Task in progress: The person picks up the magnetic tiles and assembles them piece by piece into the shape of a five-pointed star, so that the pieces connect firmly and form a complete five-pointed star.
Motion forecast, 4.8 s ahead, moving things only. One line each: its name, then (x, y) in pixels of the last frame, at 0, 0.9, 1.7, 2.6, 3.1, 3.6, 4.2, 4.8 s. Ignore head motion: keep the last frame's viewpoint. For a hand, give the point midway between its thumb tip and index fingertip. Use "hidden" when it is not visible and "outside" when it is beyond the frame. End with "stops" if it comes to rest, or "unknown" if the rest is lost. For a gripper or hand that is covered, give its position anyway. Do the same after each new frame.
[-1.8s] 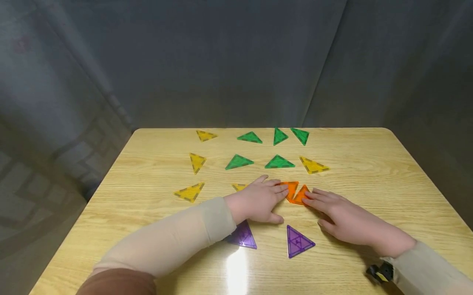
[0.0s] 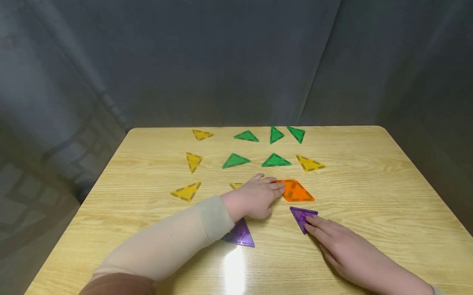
orange triangle tile: hidden (287, 187) (283, 188) (286, 198) stops
purple triangle tile: (242, 235) (242, 235) (258, 228) (276, 207) stops
purple triangle tile: hidden hidden (183, 229) (183, 229) (183, 229) (196, 232) (211, 236) (287, 247)
right hand: (312, 238) (309, 208) (307, 216) (315, 227) stops

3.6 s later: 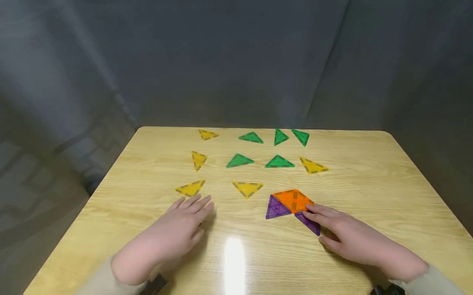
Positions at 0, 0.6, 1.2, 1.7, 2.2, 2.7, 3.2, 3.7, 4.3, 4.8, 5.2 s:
orange triangle tile: (286, 198) (286, 198) (286, 198) (286, 198) (286, 198) (293, 195) (295, 189) (291, 186) stops
orange triangle tile: (302, 201) (302, 201) (302, 201) (302, 201) (302, 201) (308, 200) (310, 198) (314, 195) stops
purple triangle tile: (310, 222) (310, 222) (310, 222) (310, 222) (310, 222) (313, 220) (318, 218) (326, 208) (326, 208) hidden hidden
purple triangle tile: (276, 209) (276, 209) (276, 209) (276, 209) (276, 209) (281, 201) (289, 198) (286, 189) stops
purple triangle tile: (198, 227) (213, 231) (286, 246) (284, 224) (284, 225) (287, 218) (291, 213) hidden hidden hidden hidden
yellow triangle tile: (191, 188) (191, 188) (191, 188) (191, 188) (191, 188) (191, 188) (191, 188) (192, 188) (196, 186) (216, 190) (220, 192)
yellow triangle tile: (248, 188) (248, 188) (248, 188) (248, 188) (248, 188) (248, 188) (248, 188) (236, 187) (235, 188) (227, 194) (227, 193)
left hand: (212, 220) (213, 257) (280, 269) (280, 238) (281, 239) (283, 236) (202, 192) (195, 198) (206, 202) (219, 204) (220, 208)
right hand: (316, 228) (315, 229) (315, 229) (315, 225) (316, 225) (320, 225) (305, 201) (246, 195) (239, 206) (237, 210) (235, 208)

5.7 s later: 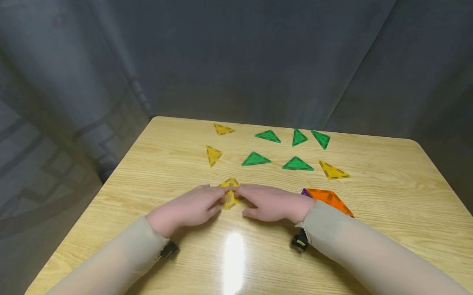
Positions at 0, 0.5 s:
yellow triangle tile: (226, 192) (207, 190)
yellow triangle tile: (235, 194) (219, 191)
left hand: (228, 203) (205, 183)
right hand: (239, 204) (229, 183)

